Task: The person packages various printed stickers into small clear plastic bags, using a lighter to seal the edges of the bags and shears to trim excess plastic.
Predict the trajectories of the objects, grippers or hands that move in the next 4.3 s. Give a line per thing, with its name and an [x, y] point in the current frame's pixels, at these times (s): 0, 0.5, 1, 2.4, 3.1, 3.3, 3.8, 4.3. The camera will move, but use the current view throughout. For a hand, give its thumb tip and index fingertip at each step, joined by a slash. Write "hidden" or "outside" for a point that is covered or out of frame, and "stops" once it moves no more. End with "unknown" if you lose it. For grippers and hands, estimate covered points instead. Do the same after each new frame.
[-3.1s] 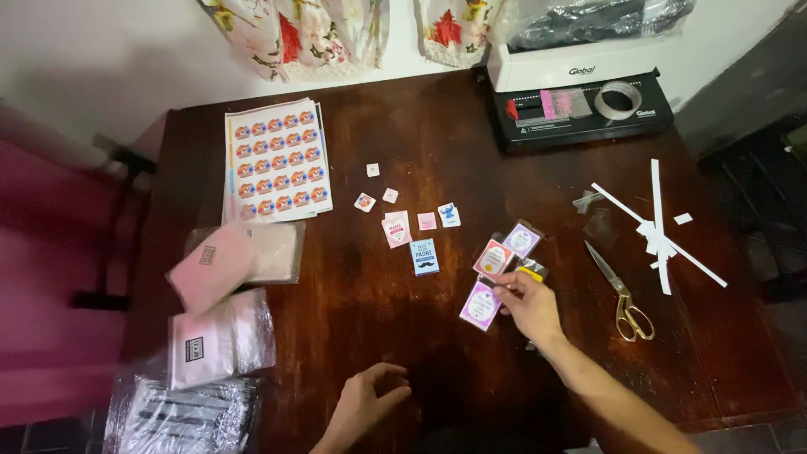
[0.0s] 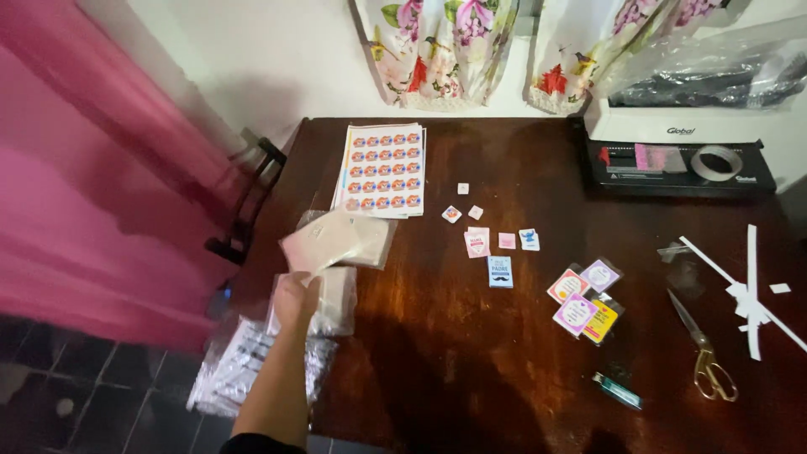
pack of clear plastic bags: [320, 242] [332, 239] [391, 287] [470, 392] [459, 388] [456, 395] [433, 400] [393, 346]
small white size label: hidden hidden hidden [454, 383] [441, 378] [439, 391] [476, 363] [511, 335]
left hand: [317, 280]/[306, 277] [304, 247]/[285, 221] [364, 317]/[363, 299] [441, 413]/[458, 383] [431, 408]/[449, 378] [433, 421]/[449, 392] [420, 440]/[430, 408] [368, 375]/[374, 360]

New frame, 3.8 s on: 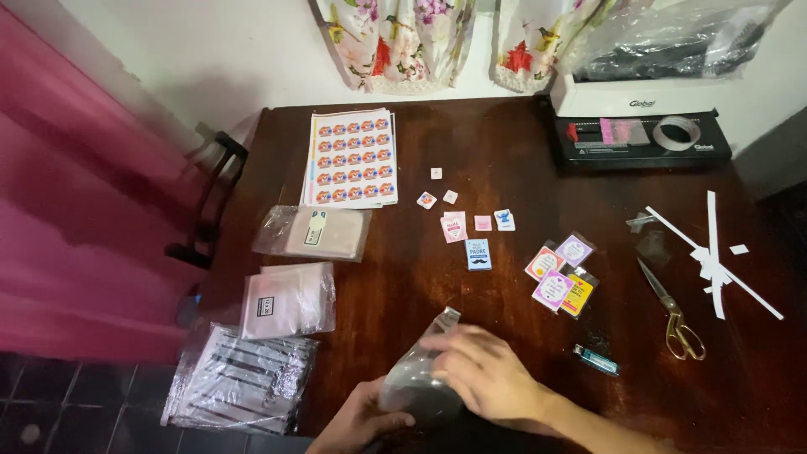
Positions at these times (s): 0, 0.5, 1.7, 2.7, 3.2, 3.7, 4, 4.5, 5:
pack of clear plastic bags: [422, 381] [378, 331] [304, 237] [291, 236] [292, 232] [279, 227] [279, 232] [284, 240] [296, 233]
small clear plastic bag: hidden [566, 294] [541, 308] [476, 338] stops
small white size label: [463, 343] [498, 310] [480, 301] [385, 259] [374, 240] [304, 205] [308, 215] hidden hidden
left hand: [413, 420]/[420, 388] [355, 361]/[360, 346] [476, 303]/[480, 306] [319, 232]/[320, 228] [295, 210]/[293, 205] [291, 220]/[285, 216] [288, 229]/[289, 221] [278, 230]/[278, 231] [336, 219]/[329, 206]
right hand: [435, 378]/[439, 369] [649, 232]/[657, 229] [604, 264]/[606, 261] [395, 258]/[398, 256] [383, 236]/[388, 237] [310, 200]/[311, 192] [314, 211]/[318, 205] [338, 212]/[342, 206] [540, 407]/[557, 404]

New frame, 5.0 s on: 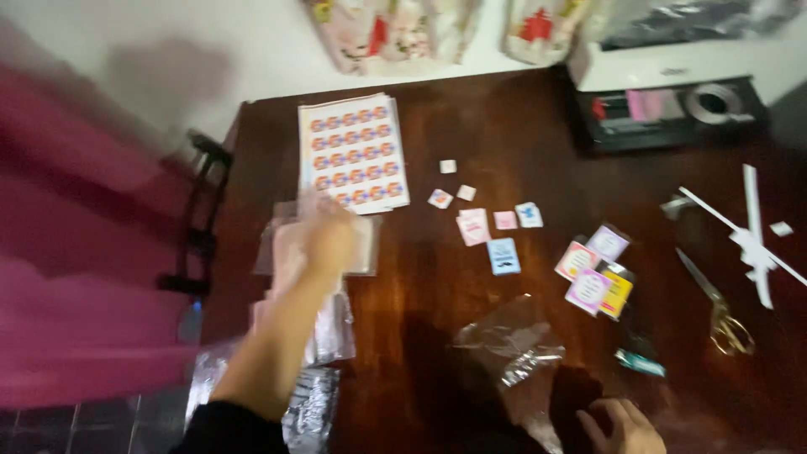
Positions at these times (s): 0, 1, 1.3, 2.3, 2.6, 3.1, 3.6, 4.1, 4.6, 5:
pack of clear plastic bags: [300, 252] [322, 255] stops
small clear plastic bag: [511, 343] [519, 327] [517, 337] [522, 342] [526, 324] [510, 262] [512, 260] [567, 329] [571, 342] [569, 336]
left hand: [341, 227]/[332, 212] [499, 354]/[499, 349] [493, 360]/[494, 359] [514, 315]/[512, 305] [523, 334]/[503, 298] [494, 368]/[483, 348] [504, 343]/[498, 338] [586, 338]/[590, 323] [600, 365]/[603, 342] [591, 350]/[598, 332]
right hand: [580, 410]/[598, 406] [555, 368]/[563, 362] [567, 374]/[566, 351] [556, 334]/[552, 321] [570, 322]/[569, 324] [524, 243]/[525, 245] [541, 241]/[538, 246] [617, 340]/[610, 328] [614, 324]/[611, 329] [613, 317]/[612, 317]

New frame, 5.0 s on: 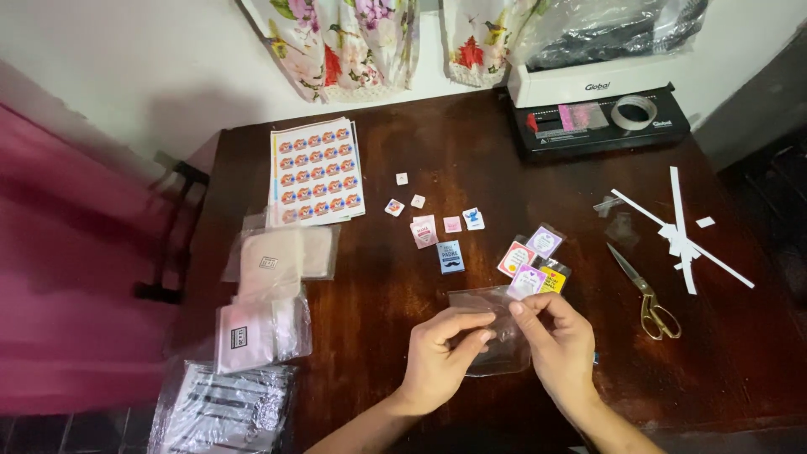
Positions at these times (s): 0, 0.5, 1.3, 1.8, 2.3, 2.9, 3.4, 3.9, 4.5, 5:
small clear plastic bag: [490, 330] [456, 293] [445, 288] [436, 287] [418, 258] [452, 292] [472, 311] hidden hidden hidden
gold-handled shears: [648, 296] [645, 296] [639, 296] [627, 299] [522, 351] [519, 344] [526, 355] [591, 291] [623, 324] [625, 322]
clear plastic offcut: hidden hidden hidden hidden hidden hidden hidden [415, 312] [378, 317] [357, 314]
left hand: [488, 335]/[493, 318] [457, 316]/[452, 282] [447, 322]/[435, 273] [436, 321]/[427, 271] [424, 291]/[405, 248] [455, 326]/[443, 278] [469, 352]/[463, 301] [414, 341]/[410, 299] [368, 320]/[355, 306] [334, 318]/[333, 311]
right hand: [516, 307]/[518, 308] [643, 333]/[659, 322] [641, 324]/[660, 324] [624, 340]/[624, 338] [591, 391]/[540, 375] [591, 368]/[512, 360] [589, 375]/[535, 390] [586, 323]/[588, 332] [616, 357]/[636, 353] [517, 334]/[530, 321]

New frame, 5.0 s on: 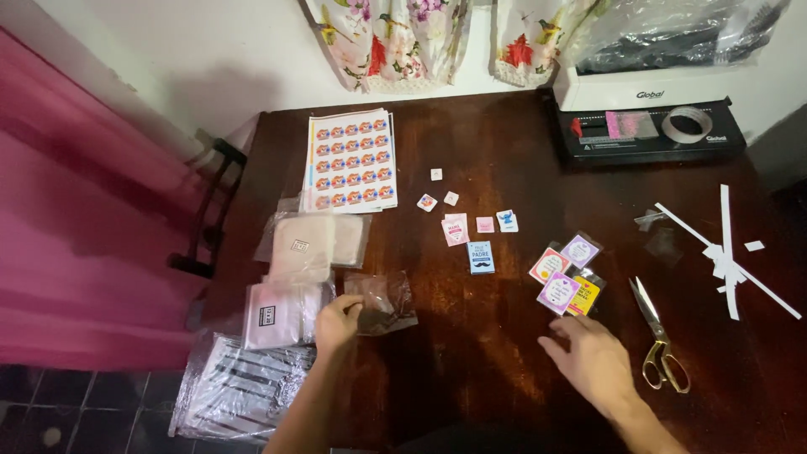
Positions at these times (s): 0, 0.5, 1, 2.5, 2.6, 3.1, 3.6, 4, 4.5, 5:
small clear plastic bag: hidden [449, 299] [478, 314] [485, 267] [493, 270] [522, 315] [524, 337] [526, 337] [490, 294] [480, 276]
left hand: [359, 304]/[359, 297] [435, 326]/[433, 298] [482, 324]/[463, 271] [476, 262]/[462, 265] [482, 267]/[467, 268] [512, 320]/[516, 301] [515, 339]/[520, 319] [519, 336]/[529, 320] [483, 295]/[487, 277] [461, 275]/[473, 259]
right hand: [545, 340]/[560, 328] [459, 336]/[468, 293] [490, 331]/[496, 329] [494, 258]/[507, 260] [502, 262]/[513, 265] [539, 305]/[540, 297] [543, 327]/[545, 314] [548, 326]/[552, 314] [667, 345]/[679, 337] [656, 367]/[674, 366]

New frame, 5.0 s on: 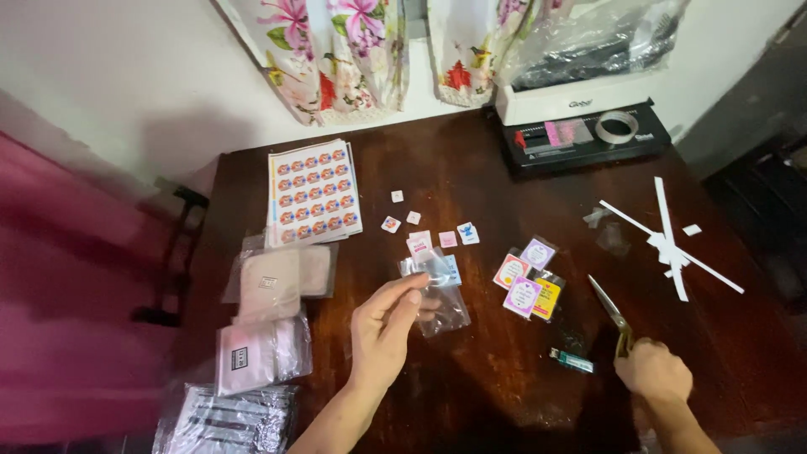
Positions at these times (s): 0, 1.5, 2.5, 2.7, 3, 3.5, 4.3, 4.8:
small clear plastic bag: [435, 294] [444, 287] [461, 322] [450, 321] [430, 339] [410, 337] [445, 333] [458, 350]
gold-handled shears: [624, 330] [493, 341] [584, 277] [641, 322] [640, 333] stops
teal lighter: [572, 361] [572, 361] [572, 361] [572, 361] [572, 361] [550, 341] [510, 320] [486, 306]
left hand: [416, 295]/[426, 278] [446, 302]/[437, 272] [458, 338]/[453, 304] [448, 334]/[446, 306] [427, 348]/[428, 331] [401, 340]/[402, 334] [440, 338]/[439, 311] [448, 352]/[448, 314]
right hand: [621, 356]/[638, 353] [565, 369]/[496, 369] [587, 312]/[579, 313] [627, 348]/[659, 358] [636, 376]/[654, 377] [550, 355]/[549, 339] [505, 299]/[507, 325] [487, 274]/[481, 312]

